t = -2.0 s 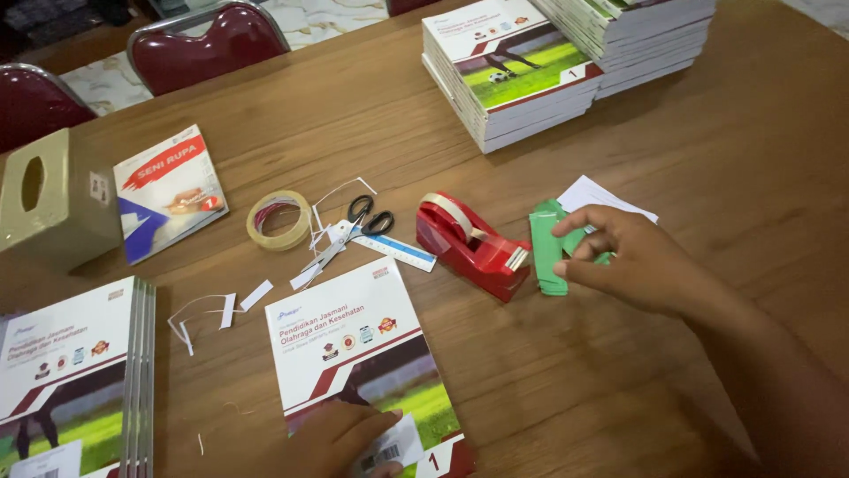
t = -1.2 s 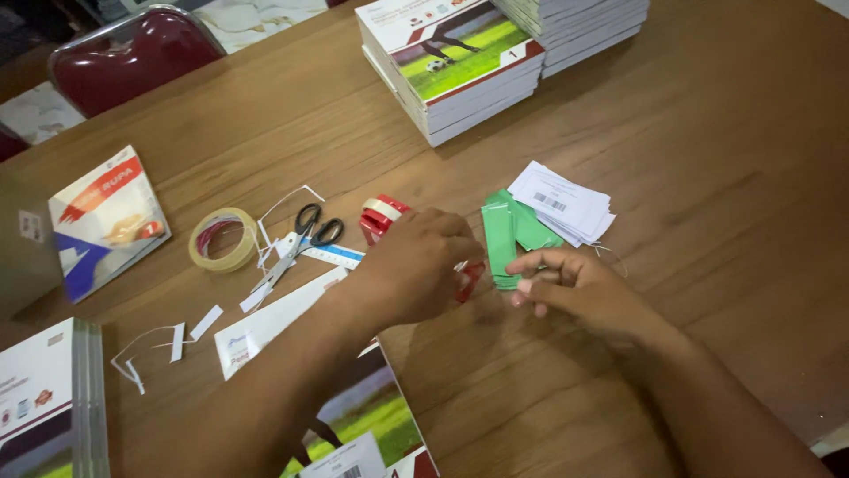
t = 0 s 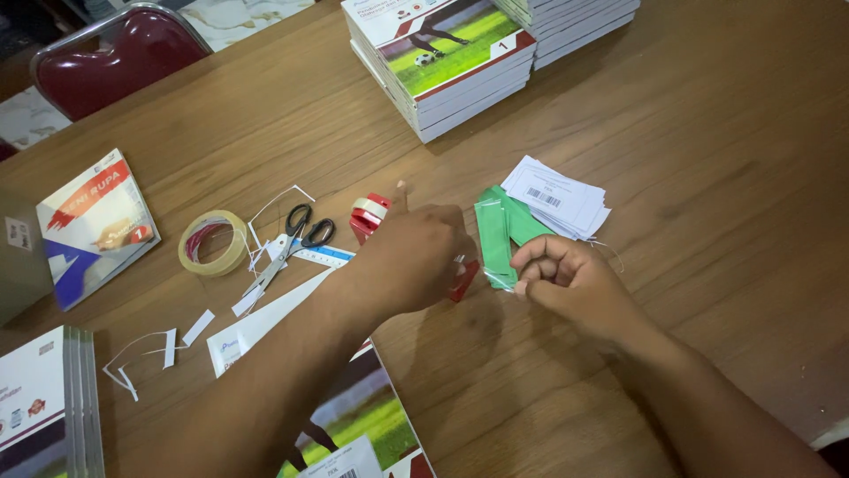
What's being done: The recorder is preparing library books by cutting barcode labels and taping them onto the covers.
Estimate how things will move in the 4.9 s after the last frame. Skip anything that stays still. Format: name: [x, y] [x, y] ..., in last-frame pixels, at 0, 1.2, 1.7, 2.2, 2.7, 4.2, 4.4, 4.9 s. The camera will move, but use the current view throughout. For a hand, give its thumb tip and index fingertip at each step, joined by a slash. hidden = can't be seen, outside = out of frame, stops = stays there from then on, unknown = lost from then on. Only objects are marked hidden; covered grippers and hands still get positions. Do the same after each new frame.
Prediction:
strip of clear tape: [496, 278] [517, 270] [403, 423] outside outside outside stops
left hand: [453, 274]/[463, 263] [476, 267]/[482, 255] [348, 461]/[354, 456] outside outside outside outside outside
right hand: [535, 289]/[514, 264] [529, 297]/[522, 285] [453, 428]/[427, 402] outside outside outside outside outside

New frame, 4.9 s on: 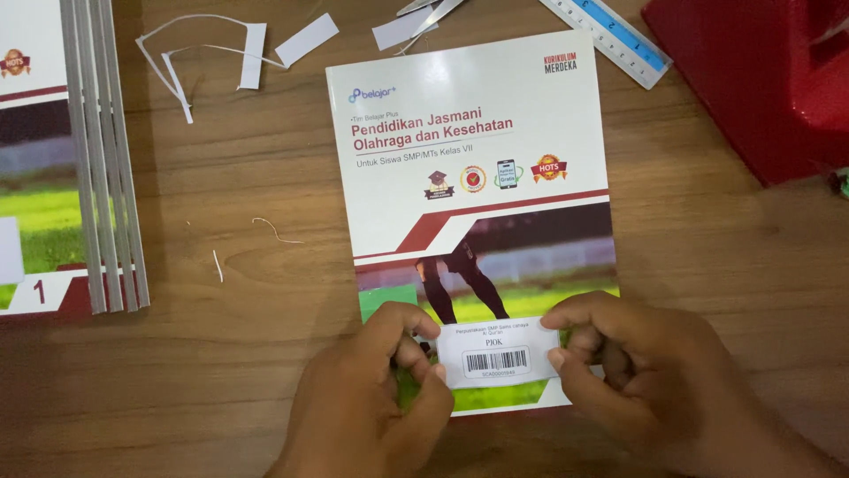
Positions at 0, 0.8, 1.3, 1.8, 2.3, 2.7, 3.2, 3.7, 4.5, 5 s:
left hand: [431, 382]/[433, 343] [434, 393]/[431, 350] [437, 397]/[431, 362] [433, 397]/[427, 358] [433, 422]/[426, 395] [430, 399]/[421, 373] [436, 400]/[423, 369] [436, 397]/[423, 367] [438, 393]/[424, 363] [403, 398]/[406, 370]
right hand: [565, 376]/[550, 339] [570, 386]/[553, 351] [570, 387]/[579, 382] [572, 385]/[556, 354] [579, 391]/[560, 363] [575, 392]/[559, 362] [574, 388]/[559, 357] [573, 386]/[558, 358] [578, 387]/[559, 357] [594, 382]/[576, 334]

